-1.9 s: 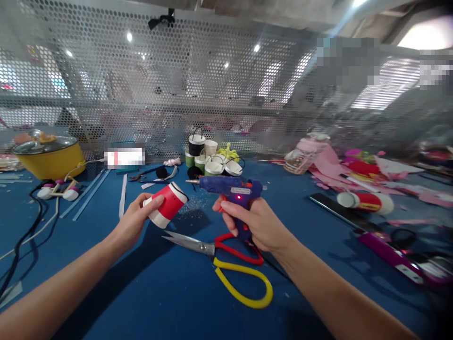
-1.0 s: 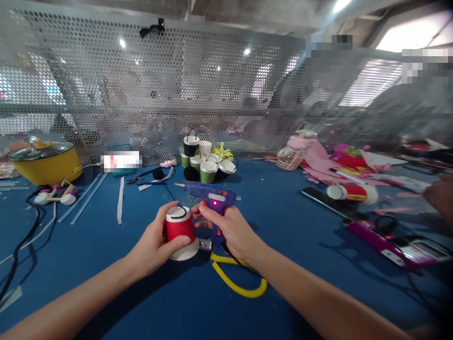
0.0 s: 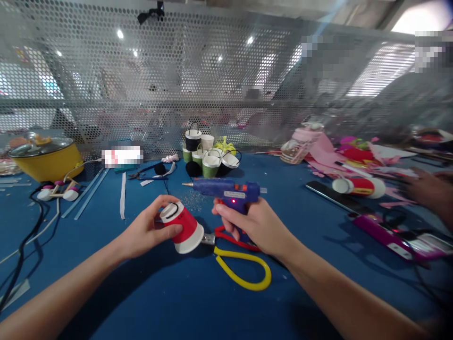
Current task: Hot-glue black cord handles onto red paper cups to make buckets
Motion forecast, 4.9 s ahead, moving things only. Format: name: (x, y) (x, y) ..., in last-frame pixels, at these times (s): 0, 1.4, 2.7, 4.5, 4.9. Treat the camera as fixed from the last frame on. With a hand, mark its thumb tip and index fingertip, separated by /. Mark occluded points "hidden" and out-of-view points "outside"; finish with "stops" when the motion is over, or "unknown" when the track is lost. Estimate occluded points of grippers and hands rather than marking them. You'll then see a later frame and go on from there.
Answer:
red and white paper cup: (183, 228) (193, 223) (192, 221) (178, 216) (179, 216)
blue hot glue gun: (229, 194) (222, 197) (224, 198) (215, 219) (216, 217)
black cord: (171, 214) (176, 214) (175, 218) (157, 215) (158, 213)
left hand: (182, 225)/(180, 205) (184, 226)/(176, 210) (183, 224)/(174, 200) stops
right hand: (214, 206)/(216, 212) (205, 212)/(205, 209) (207, 212)/(207, 209) (210, 232)/(209, 226) (209, 229)/(208, 226)

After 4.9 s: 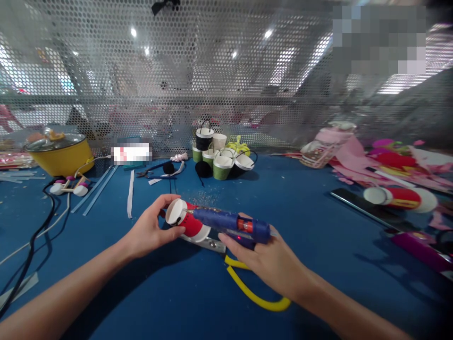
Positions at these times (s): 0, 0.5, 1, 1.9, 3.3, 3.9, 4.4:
blue hot glue gun: (231, 227) (231, 227) (232, 229) (234, 222) (231, 232) (235, 223) (240, 184)
black cord: (166, 216) hidden hidden (177, 224) (175, 222) (176, 223) (172, 215)
right hand: (222, 240)/(221, 235) (225, 244)/(223, 237) (224, 241)/(221, 239) (236, 236)/(218, 236) (222, 239)/(221, 245) (226, 234)/(221, 236) (228, 192)/(232, 202)

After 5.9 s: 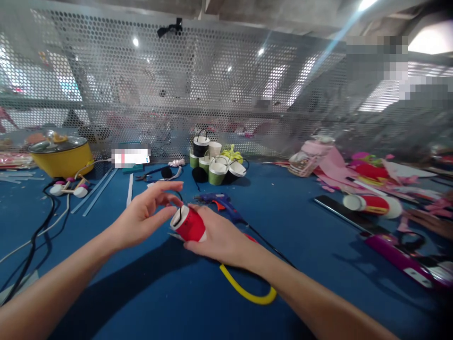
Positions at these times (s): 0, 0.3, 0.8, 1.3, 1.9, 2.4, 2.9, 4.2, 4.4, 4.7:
red and white paper cup: (190, 225) (183, 235) (179, 222) (178, 223) (181, 225) (183, 230) (185, 235) (181, 237) stops
black cord: (180, 210) (176, 202) (185, 220) (191, 214) (192, 204) (193, 207) (194, 206) (190, 208) stops
left hand: (175, 208)/(182, 187) (163, 188)/(160, 185) (190, 230)/(181, 210) (187, 229)/(181, 210) (184, 219)/(188, 209) (186, 225)/(190, 213) (183, 230)/(193, 219) (178, 231)/(192, 220) (178, 233)/(192, 222) (179, 235)/(194, 222)
right hand: (185, 245)/(186, 207) (182, 244)/(178, 217) (196, 196)/(185, 205) (189, 192)/(198, 201) (192, 203)/(198, 207) (192, 202)/(198, 209) (195, 204)/(201, 211) (191, 212)/(189, 211) (192, 215)/(190, 214) (192, 214)/(190, 215)

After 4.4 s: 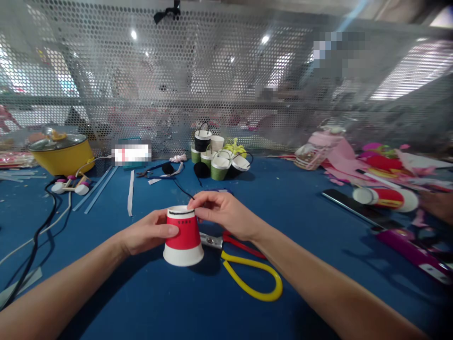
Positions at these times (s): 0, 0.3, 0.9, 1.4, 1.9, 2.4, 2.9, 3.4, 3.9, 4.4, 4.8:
left hand: (179, 231)/(194, 218) (180, 232)/(196, 218) (177, 221)/(180, 214) (175, 217)/(178, 218) (175, 216)/(180, 220) (175, 216)/(179, 217) (177, 216)/(177, 220) (179, 222)/(180, 218) (176, 217)/(178, 222) (169, 219)/(175, 217) (169, 217)/(174, 221)

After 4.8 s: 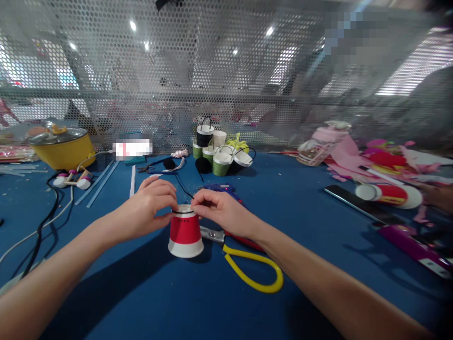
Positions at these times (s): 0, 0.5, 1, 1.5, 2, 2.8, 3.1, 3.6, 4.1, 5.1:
red and white paper cup: (185, 231) (185, 231) (184, 232) (184, 232) (188, 228) (192, 226) (192, 227) (192, 229) (193, 232) (189, 220)
black cord: (193, 205) (192, 205) (191, 205) (191, 205) (193, 200) (196, 200) (197, 200) (195, 207) (194, 212) (182, 207)
left hand: (172, 211)/(177, 215) (174, 214)/(181, 213) (175, 213)/(178, 217) (189, 229)/(182, 210) (192, 220)/(186, 207) (196, 221)/(188, 197) (196, 223)/(189, 198) (196, 229)/(195, 196) (197, 231)/(193, 211) (194, 220)/(186, 200)
right hand: (192, 208)/(193, 210) (193, 208)/(193, 211) (192, 208)/(192, 212) (193, 208)/(192, 212) (197, 204)/(189, 205) (198, 203)/(200, 207) (197, 206)/(202, 211) (196, 211)/(200, 211) (197, 205)/(192, 205) (230, 197)/(231, 193)

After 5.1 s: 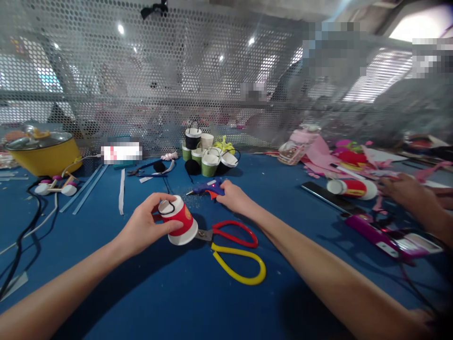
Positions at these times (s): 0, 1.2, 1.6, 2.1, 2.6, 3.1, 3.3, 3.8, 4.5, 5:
blue hot glue gun: (213, 190) (214, 209) (216, 208) (215, 211) (218, 208) (221, 205) (219, 209) (222, 205) (215, 213) (221, 206)
right hand: (218, 197)/(219, 192) (211, 218)/(208, 226) (213, 217)/(207, 225) (212, 220)/(207, 228) (215, 217)/(211, 225) (214, 217)/(224, 233) (214, 218)/(225, 232) (214, 217)/(229, 235) (214, 223)/(209, 232) (215, 218)/(215, 224)

